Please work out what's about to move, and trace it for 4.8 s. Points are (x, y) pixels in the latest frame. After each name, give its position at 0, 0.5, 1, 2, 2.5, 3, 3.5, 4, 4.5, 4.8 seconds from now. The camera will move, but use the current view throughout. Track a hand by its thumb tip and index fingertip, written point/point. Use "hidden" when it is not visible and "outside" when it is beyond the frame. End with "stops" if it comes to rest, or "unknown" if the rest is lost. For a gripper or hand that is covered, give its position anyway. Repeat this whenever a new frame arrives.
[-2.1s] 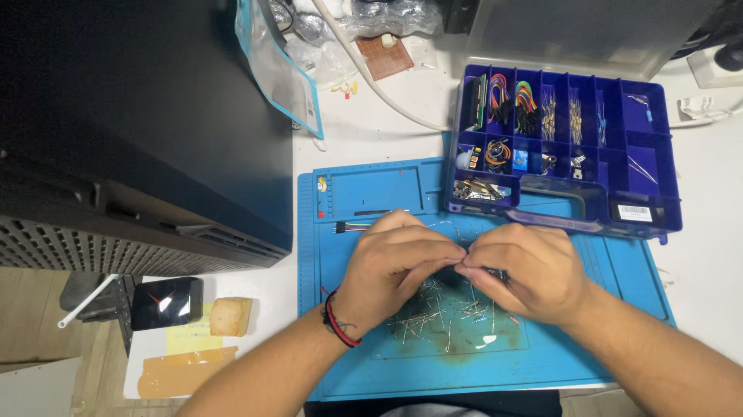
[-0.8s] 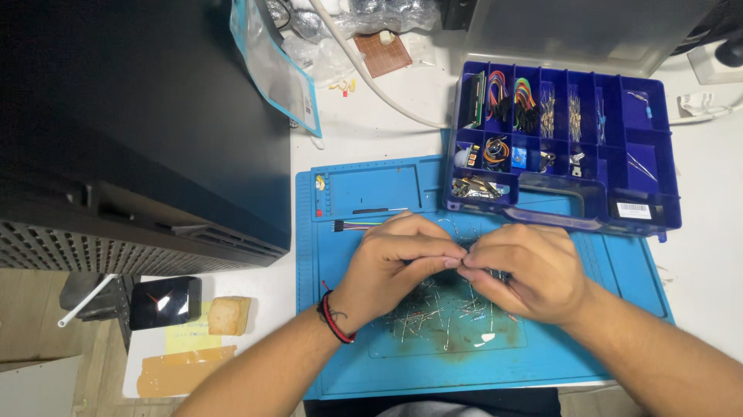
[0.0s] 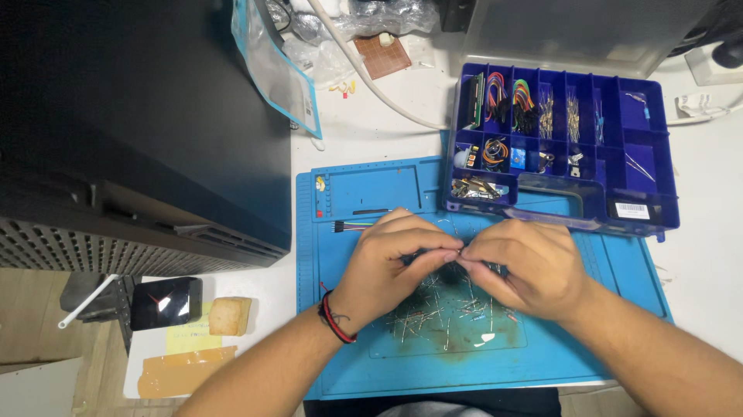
left hand: (456, 251)/(463, 243) (449, 248)/(450, 230) (459, 260)/(462, 245) (461, 261)/(465, 251) (458, 258)/(466, 253) (461, 259)/(463, 249) (453, 247)/(457, 237) (434, 227)/(438, 219) (434, 240)/(434, 226) (440, 244)/(438, 224)
right hand: (463, 257)/(465, 257) (459, 242)/(456, 242) (468, 249)/(472, 249) (464, 252)/(472, 253) (463, 259)/(469, 260) (464, 259)/(473, 260) (475, 241)/(476, 242) (594, 123)/(602, 105) (490, 222)/(486, 214) (482, 238)/(482, 239)

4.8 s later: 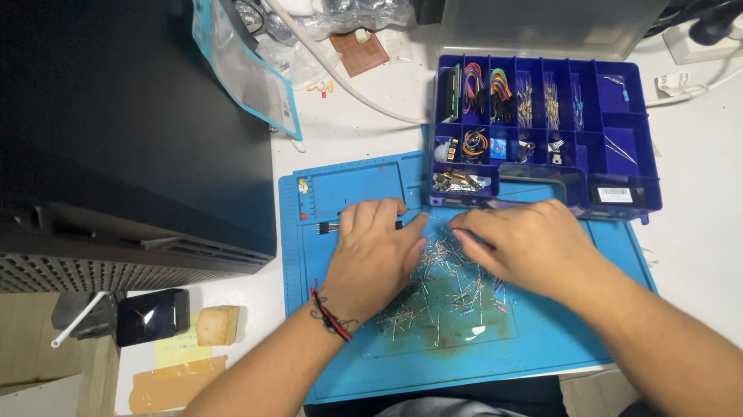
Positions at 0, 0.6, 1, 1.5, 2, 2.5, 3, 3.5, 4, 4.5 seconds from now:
left hand: (423, 240)/(421, 220) (420, 244)/(413, 249) (409, 230)/(414, 228) (428, 251)/(430, 243) (426, 242)/(430, 239) (430, 240)/(431, 234) (431, 244)/(433, 237) (432, 246)/(433, 245) (436, 249)/(444, 240) (434, 248)/(442, 235)
right hand: (464, 231)/(465, 232) (447, 249)/(442, 239) (442, 254)/(453, 251) (449, 246)/(450, 239) (446, 240)/(443, 233) (446, 235)/(441, 232) (442, 236)/(437, 235) (447, 237)/(446, 235) (446, 244)/(451, 244) (452, 230)/(452, 235)

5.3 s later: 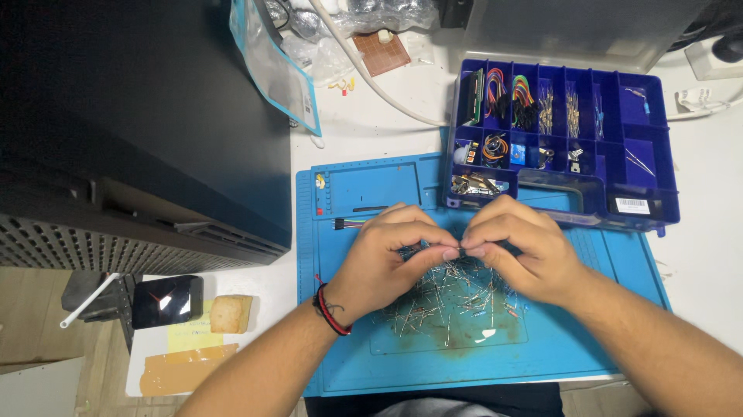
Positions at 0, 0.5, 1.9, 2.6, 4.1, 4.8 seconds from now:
left hand: (455, 251)/(461, 243) (457, 254)/(461, 249) (439, 239)/(449, 228) (414, 235)/(435, 221) (443, 245)/(453, 238) (441, 238)/(445, 232)
right hand: (471, 243)/(463, 248) (468, 242)/(460, 245) (542, 146)/(589, 82) (447, 269)/(453, 260) (459, 239)/(458, 224) (469, 235)/(469, 233)

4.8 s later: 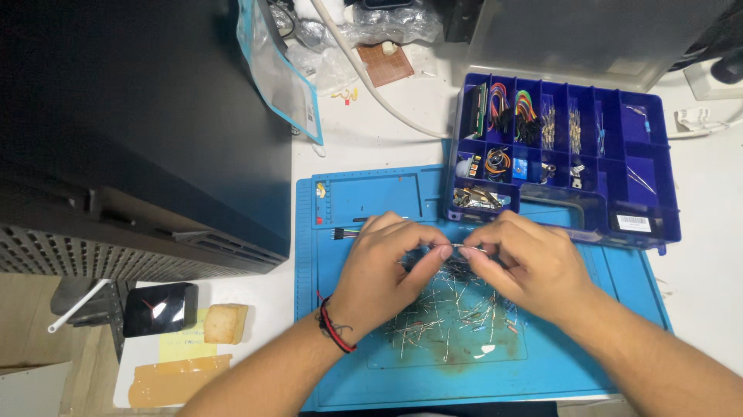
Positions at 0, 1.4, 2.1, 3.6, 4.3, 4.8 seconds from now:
small resistor with wire leads: (456, 246) (464, 256) (460, 254) (462, 249) (473, 228) hidden
left hand: (444, 251)/(447, 246) (459, 263)/(464, 254) (453, 256)/(459, 253) (451, 261)/(457, 256) (448, 253)/(452, 239) (442, 244)/(446, 228)
right hand: (471, 249)/(471, 247) (467, 253)/(470, 256) (466, 249)/(462, 254) (480, 239)/(470, 236) (468, 251)/(478, 201) (553, 145)/(583, 91)

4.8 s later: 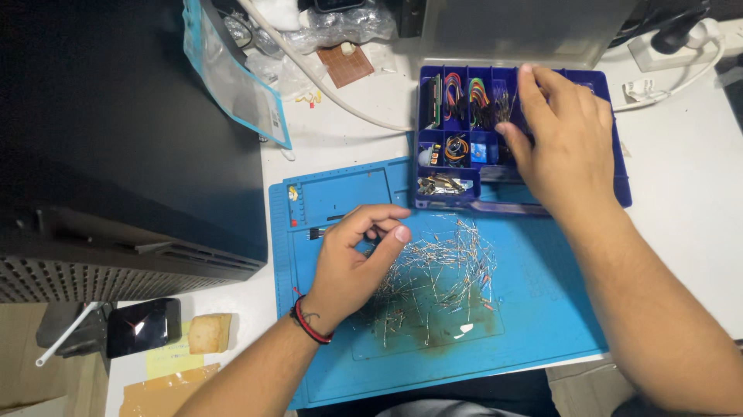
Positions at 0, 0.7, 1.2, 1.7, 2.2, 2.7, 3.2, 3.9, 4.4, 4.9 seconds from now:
small resistor with wire leads: hidden hidden hidden hidden hidden hidden hidden hidden (427, 247) (416, 234)
left hand: (406, 231)/(408, 216) (405, 236)/(414, 230) (379, 217)/(383, 202) (380, 221)/(386, 206) (384, 223)/(390, 209) (382, 223)/(390, 206) (382, 221)/(390, 206) (412, 272)/(422, 249) (411, 255)/(416, 232) (408, 231)/(411, 226)
right hand: (505, 127)/(523, 73) (448, 279)/(471, 211) (439, 280)/(475, 211) (426, 289)/(438, 221) (423, 283)/(441, 212) (456, 238)/(446, 228) (456, 241)/(456, 241) (454, 254)/(454, 232) (435, 254)/(445, 246) (430, 236)/(430, 235)

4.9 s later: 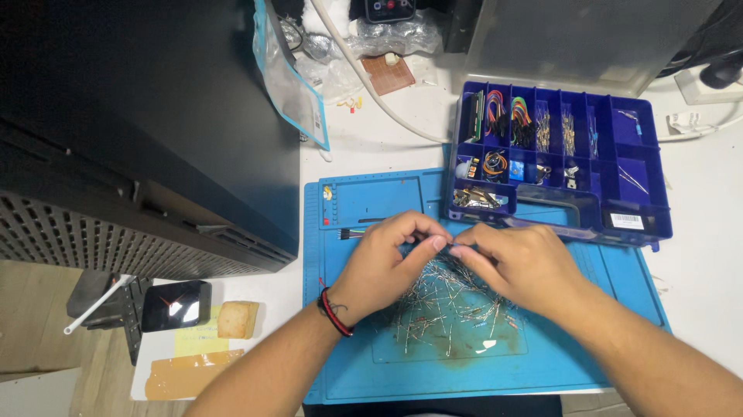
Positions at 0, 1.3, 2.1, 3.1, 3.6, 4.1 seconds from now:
small resistor with wire leads: (449, 244) (456, 235) (686, 114) hidden hidden hidden
left hand: (443, 240)/(446, 236) (442, 236)/(451, 228) (428, 226)/(435, 216) (403, 215)/(394, 180) (414, 222)/(407, 187) (433, 240)/(434, 206)
right hand: (462, 248)/(461, 247) (464, 233)/(463, 232) (685, 118)/(692, 107) (451, 274)/(453, 254) (447, 266)/(444, 253) (453, 254)/(454, 250)

